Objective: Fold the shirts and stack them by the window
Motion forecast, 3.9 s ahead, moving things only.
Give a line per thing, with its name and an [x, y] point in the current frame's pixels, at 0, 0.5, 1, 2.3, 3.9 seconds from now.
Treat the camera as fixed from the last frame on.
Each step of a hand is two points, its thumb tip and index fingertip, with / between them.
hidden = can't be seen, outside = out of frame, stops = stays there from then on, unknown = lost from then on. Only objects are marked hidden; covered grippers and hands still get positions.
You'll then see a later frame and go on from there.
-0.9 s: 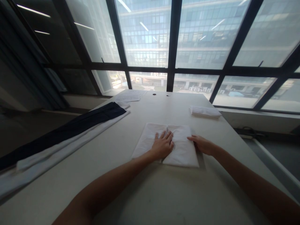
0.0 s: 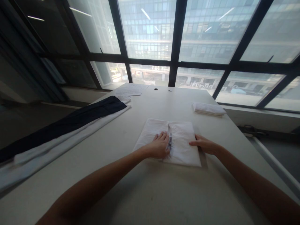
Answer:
folded white shirt: [168, 142] [167, 139] [152, 133] [157, 135] [170, 135]
left hand: [169, 150]/[170, 137] [167, 143]/[170, 133] [148, 117]/[157, 123] unknown
right hand: [189, 145]/[184, 138] [184, 137]/[181, 131] [140, 148]/[143, 134] [180, 146]/[166, 135] [173, 135]/[173, 128]

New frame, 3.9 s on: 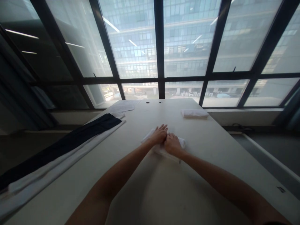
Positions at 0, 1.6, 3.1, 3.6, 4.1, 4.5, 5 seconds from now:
folded white shirt: [165, 141] [168, 134] [189, 115] [195, 106] [194, 108] stops
left hand: [166, 136]/[169, 131] [156, 137]/[153, 129] [159, 137]/[161, 134] [159, 138]/[163, 136] [160, 139]/[164, 138] stops
right hand: [167, 140]/[166, 134] [188, 134]/[185, 134] [194, 118]/[197, 114] [198, 107]/[197, 106] [201, 108]/[203, 106] [201, 110]/[205, 109] [187, 110]/[191, 108]

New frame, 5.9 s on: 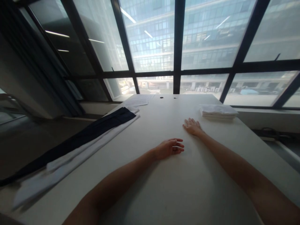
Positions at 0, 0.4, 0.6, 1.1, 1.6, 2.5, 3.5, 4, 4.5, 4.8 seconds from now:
navy button-up shirt: [89, 133] [89, 133] [89, 133] [89, 133] [91, 134] [105, 132] [131, 135] [146, 140] [172, 133] [173, 131]
left hand: [178, 141]/[182, 141] [180, 143]/[183, 143] [181, 146]/[184, 141] [128, 123]/[130, 118] [114, 128]/[113, 127] [136, 120]/[137, 120] [123, 145]/[129, 138] [154, 148]/[158, 139] [186, 130]/[185, 127] [169, 136]/[171, 127]
right hand: [184, 125]/[186, 120] [181, 141]/[178, 133] [182, 144]/[175, 136] [179, 141]/[176, 136] [179, 141]/[176, 136] [178, 141]/[176, 135] [179, 138]/[177, 129] [181, 133]/[181, 126] [186, 129]/[183, 125] [180, 134]/[179, 129]

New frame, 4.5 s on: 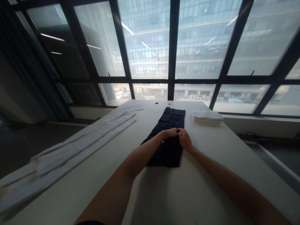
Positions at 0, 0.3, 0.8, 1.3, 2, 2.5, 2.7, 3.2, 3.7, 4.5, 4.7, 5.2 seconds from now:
navy button-up shirt: [167, 136] [168, 134] [165, 132] [165, 132] [165, 134] [165, 134] [166, 134] [170, 135] [169, 135] [166, 142] [166, 142] [163, 141]
left hand: [179, 134]/[179, 130] [164, 139]/[165, 131] [163, 138]/[163, 133] [160, 136]/[161, 131] [170, 149]/[172, 142] [160, 137]/[162, 133] [160, 137]/[162, 133] [160, 137]/[162, 133] [157, 137]/[159, 135] [159, 135]/[160, 128] [159, 134]/[159, 132] [145, 123]/[145, 124]
right hand: [180, 132]/[177, 129] [174, 137]/[174, 132] [173, 132]/[172, 128] [164, 134]/[166, 130] [168, 135]/[169, 129] [172, 129]/[173, 125] [183, 125]/[183, 125] [185, 130]/[188, 129] [178, 133]/[180, 132] stops

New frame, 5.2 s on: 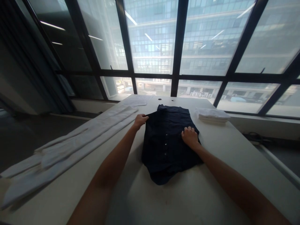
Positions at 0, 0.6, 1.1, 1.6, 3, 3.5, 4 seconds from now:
left hand: [148, 119]/[148, 120] [147, 125]/[146, 123] [152, 127]/[149, 123] [152, 127]/[150, 123] [145, 130]/[146, 127] [142, 122]/[143, 119] [152, 131]/[153, 126]
right hand: [183, 131]/[185, 131] [181, 131]/[184, 132] [186, 128]/[186, 130] [223, 134]/[221, 134] [193, 134]/[195, 130] [194, 134]/[195, 130] [196, 133]/[196, 128]

